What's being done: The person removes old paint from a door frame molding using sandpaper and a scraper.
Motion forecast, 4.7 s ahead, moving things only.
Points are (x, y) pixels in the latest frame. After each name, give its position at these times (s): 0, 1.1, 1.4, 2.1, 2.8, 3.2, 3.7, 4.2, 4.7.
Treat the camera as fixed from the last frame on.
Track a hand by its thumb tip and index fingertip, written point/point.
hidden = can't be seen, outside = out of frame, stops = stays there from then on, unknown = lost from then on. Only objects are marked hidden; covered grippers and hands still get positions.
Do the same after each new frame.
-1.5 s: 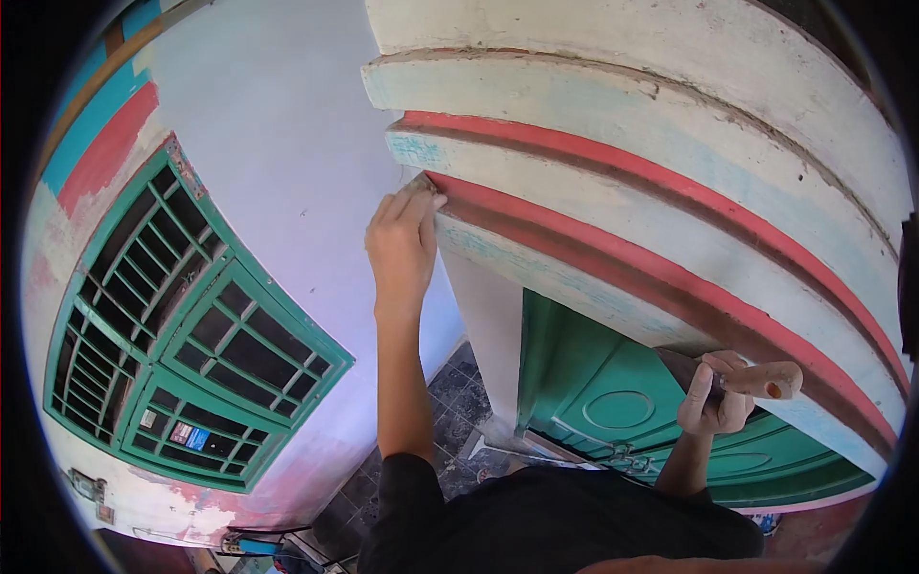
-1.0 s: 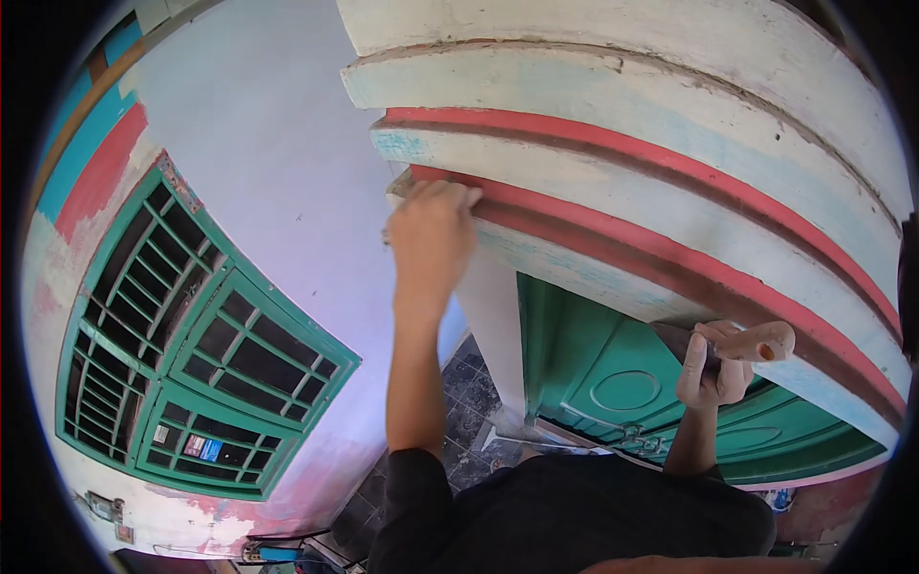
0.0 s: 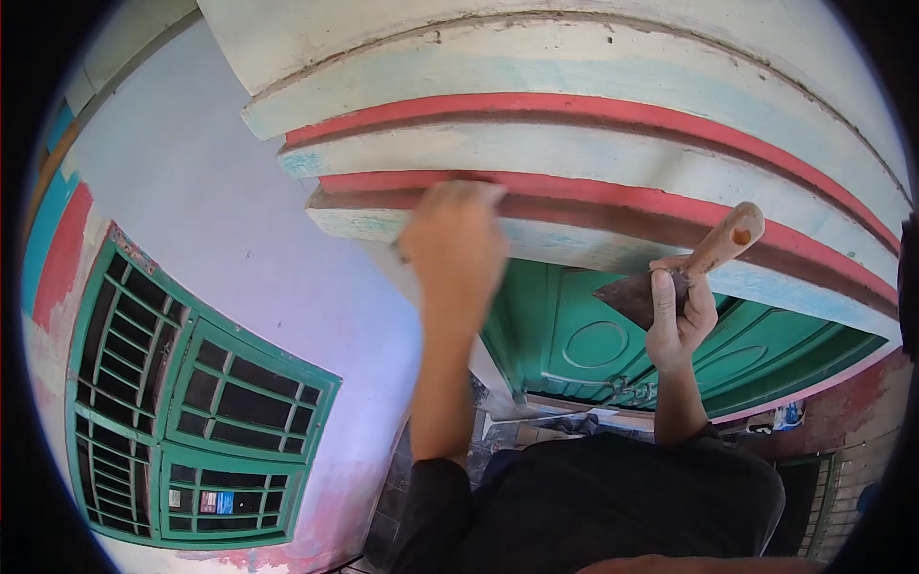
folded dark sandpaper: (401, 247) (557, 335) (619, 368) (651, 365) (669, 388) (688, 393) (742, 379) (836, 298) (836, 294)
metal scraper with wooden handle: (678, 276) (734, 345) (709, 350) (640, 331) (648, 345) (662, 351) (642, 356) (648, 375) (649, 372)
left hand: (486, 199)/(493, 195) (553, 323)/(559, 313) (625, 347)/(626, 352) (645, 330)/(656, 334) (666, 340)/(672, 347) (675, 367)/(681, 362) (658, 343)/(661, 358) (665, 397)/(666, 398) (665, 400)/(667, 399)
right hand: (658, 274)/(657, 267) (724, 336)/(719, 331) (698, 347)/(696, 349) (655, 386)/(659, 360) (659, 400)/(679, 378) (678, 395)/(685, 374) (728, 382)/(736, 358) (831, 287)/(839, 282) (836, 315)/(833, 276)

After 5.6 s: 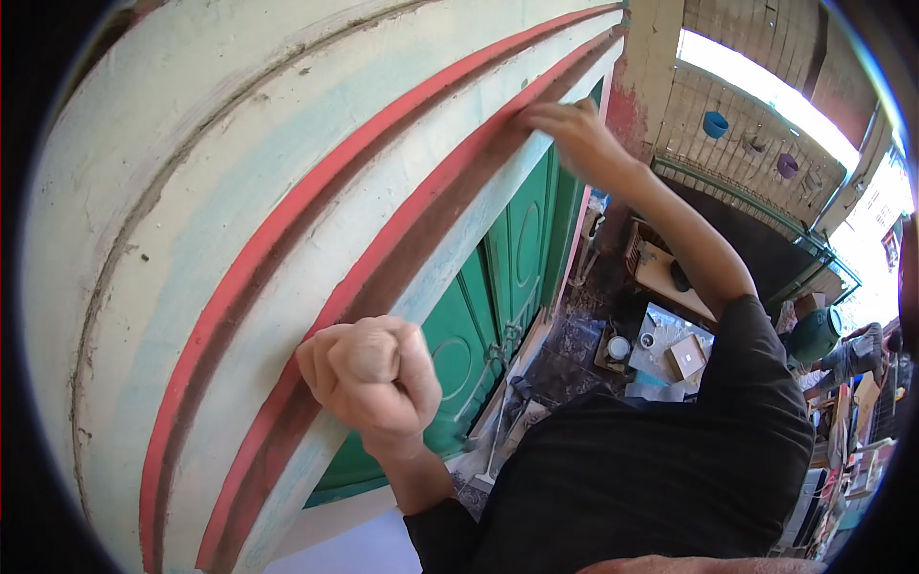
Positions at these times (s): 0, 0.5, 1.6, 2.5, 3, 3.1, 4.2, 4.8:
folded dark sandpaper: (546, 118) (547, 117) (542, 119) (536, 140) (501, 178) (534, 161) (536, 153) (490, 198)
metal scraper with wooden handle: (378, 359) (374, 348) (380, 343) (387, 364) (438, 399) (422, 413) (399, 461) (402, 461)
left hand: (400, 312)/(401, 343) (377, 325)/(380, 328) (373, 319)/(377, 326) (362, 341)/(372, 349) (415, 394)/(417, 388) (392, 406)/(397, 400) (365, 459)/(369, 445) (364, 462)/(369, 447)
right hand: (564, 133)/(525, 119) (569, 131)/(524, 116) (561, 137)/(528, 123) (528, 166)/(504, 148) (500, 211)/(485, 190) (503, 209)/(483, 186) (535, 180)/(509, 153) (484, 235)/(460, 216)

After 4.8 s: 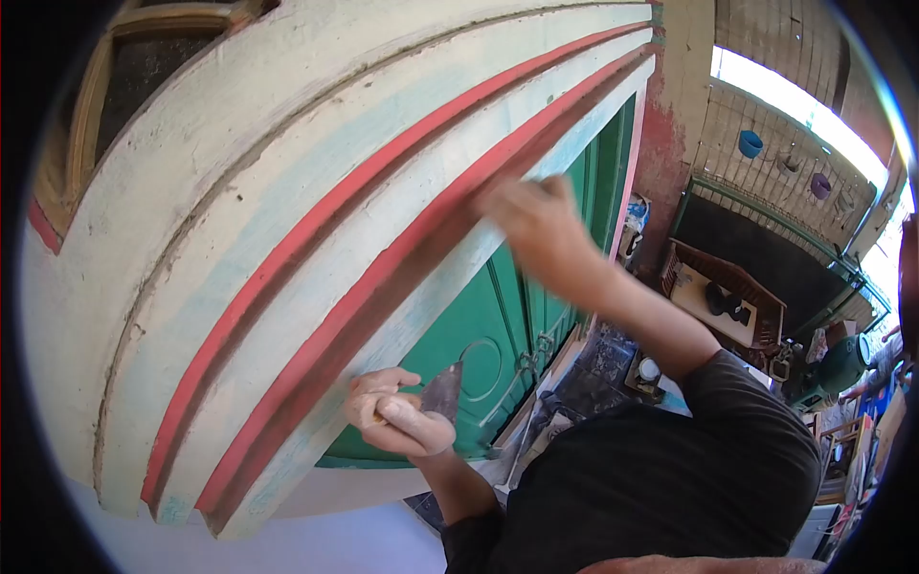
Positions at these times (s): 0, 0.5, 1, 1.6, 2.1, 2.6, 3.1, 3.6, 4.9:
folded dark sandpaper: (514, 194) (469, 230) (403, 306) (397, 310) (451, 255) (506, 203) (562, 124) (560, 136) (565, 272)
metal scraper with wooden handle: (416, 405) (404, 420) (405, 439) (390, 470) (410, 471) (435, 464) (449, 476) (468, 455) (553, 332)
left hand: (383, 399)/(389, 391) (365, 412)/(368, 405) (370, 438)/(369, 425) (348, 481)/(354, 464) (366, 474)/(376, 460) (388, 464)/(395, 451) (396, 477)/(399, 458) (415, 450)/(424, 436) (543, 277)/(538, 291)
right hand: (508, 225)/(488, 208) (456, 274)/(447, 259) (397, 350)/(387, 341) (391, 361)/(380, 348) (453, 293)/(422, 284) (519, 224)/(488, 199) (571, 128)/(570, 128) (568, 138)/(557, 134) (574, 261)/(569, 219)

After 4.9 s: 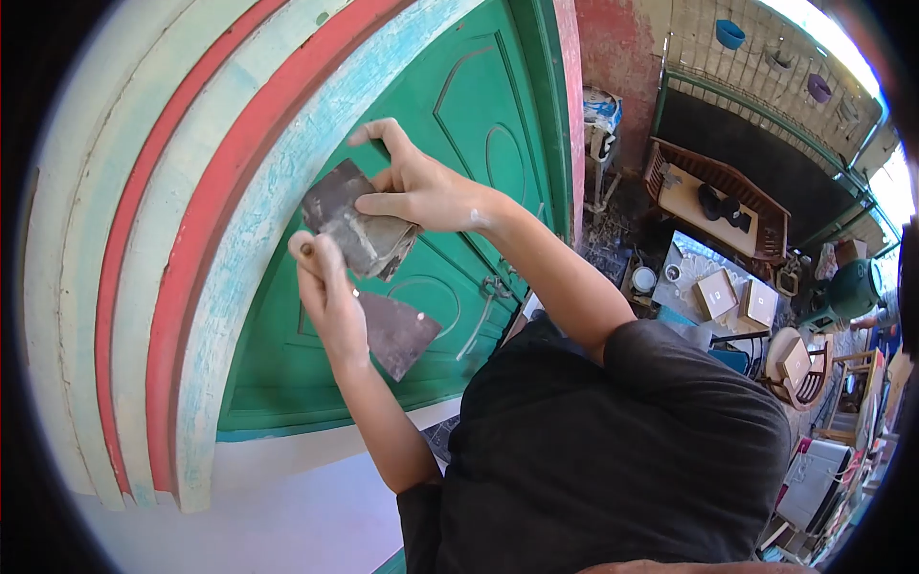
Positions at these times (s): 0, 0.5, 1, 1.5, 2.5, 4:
folded dark sandpaper: (359, 220) (372, 184) (385, 181) (229, 208) (235, 210) (238, 210)
metal scraper with wooden handle: (355, 298) (369, 250) (423, 254) (428, 32) (390, 36) (356, 76)
left hand: (323, 237)/(330, 252) (354, 192)/(341, 219) (373, 192)/(366, 189) (213, 213)/(212, 190) (216, 211)/(221, 190) (219, 212)/(223, 194)
right hand: (363, 205)/(361, 148) (410, 231)/(394, 236) (435, 270)/(441, 261) (409, 30)/(437, 18) (373, 32)/(420, 14) (330, 67)/(333, 59)

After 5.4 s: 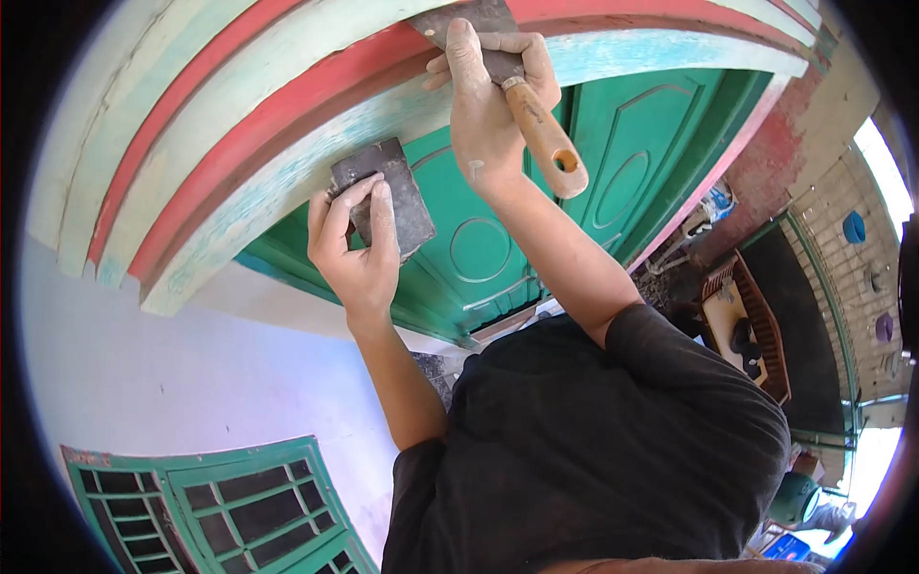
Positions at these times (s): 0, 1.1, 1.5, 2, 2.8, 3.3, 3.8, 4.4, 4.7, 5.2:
folded dark sandpaper: (383, 199) (343, 236) (439, 254) (541, 284) (569, 223) (592, 210) (582, 208) (704, 32) (685, 41) (664, 31)
metal scraper with wooden handle: (505, 75) (405, 138) (545, 210) (557, 259) (558, 209) (571, 193) (550, 193) (561, 151) (425, 108) (312, 101)
left hand: (383, 190)/(377, 177) (346, 233)/(330, 228) (439, 257)/(430, 246) (542, 292)/(546, 277) (571, 217)/(570, 211) (583, 192)/(587, 199) (568, 187)/(578, 188) (568, 159)/(602, 139) (441, 99)/(454, 90) (310, 85)/(271, 68)
right hand: (457, 27)/(471, 44) (339, 125)/(361, 125) (499, 190)/(513, 150) (558, 289)/(552, 281) (574, 250)/(582, 221) (595, 208)/(600, 202) (592, 197)/(596, 182) (677, 25)/(689, 16) (670, 50)/(670, 19) (670, 44)/(659, 18)

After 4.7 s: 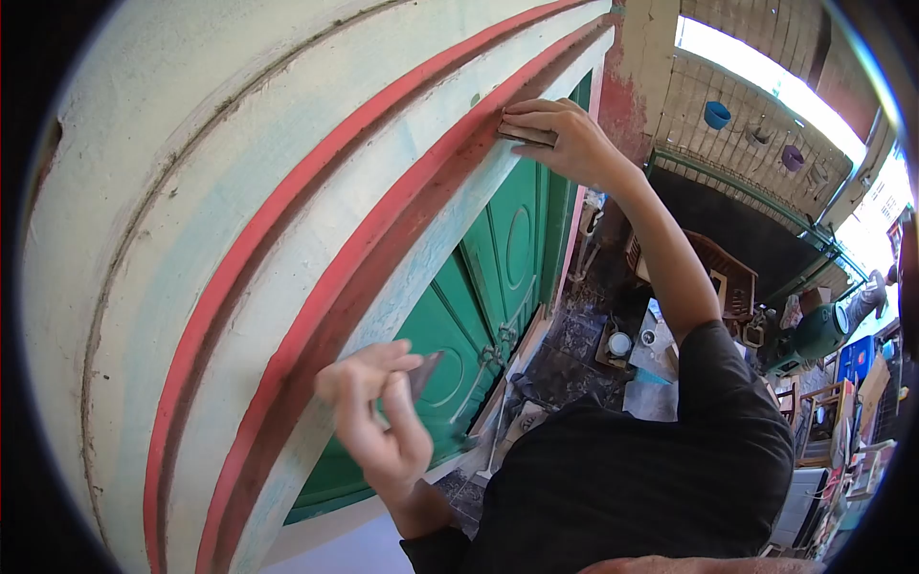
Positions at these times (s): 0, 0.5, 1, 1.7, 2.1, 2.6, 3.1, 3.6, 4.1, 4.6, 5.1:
folded dark sandpaper: (528, 132) (508, 138) (485, 150) (514, 128) (543, 101) (515, 124) (480, 162) (461, 204) (342, 345) (345, 344) (272, 439)
metal scraper with wooden handle: (385, 387) (298, 437) (316, 400) (319, 401) (325, 409) (326, 409) (320, 405) (366, 446) (369, 454) (373, 482) (380, 508)
left hand: (391, 371)/(395, 358) (284, 424)/(232, 418) (304, 377)/(288, 373) (307, 384)/(285, 372) (304, 393)/(283, 378) (305, 396)/(285, 379) (314, 380)/(297, 376) (367, 440)/(359, 435) (362, 443)/(360, 439) (358, 468)/(354, 472) (362, 483)/(355, 482)
right hand: (519, 150)/(506, 116) (520, 150)/(498, 125) (503, 164)/(473, 143) (531, 142)/(493, 128) (552, 112)/(523, 92) (534, 136)/(498, 122) (507, 166)/(468, 148) (481, 216)/(440, 201) (374, 356)/(334, 354) (358, 363)/(328, 361) (294, 460)/(272, 456)

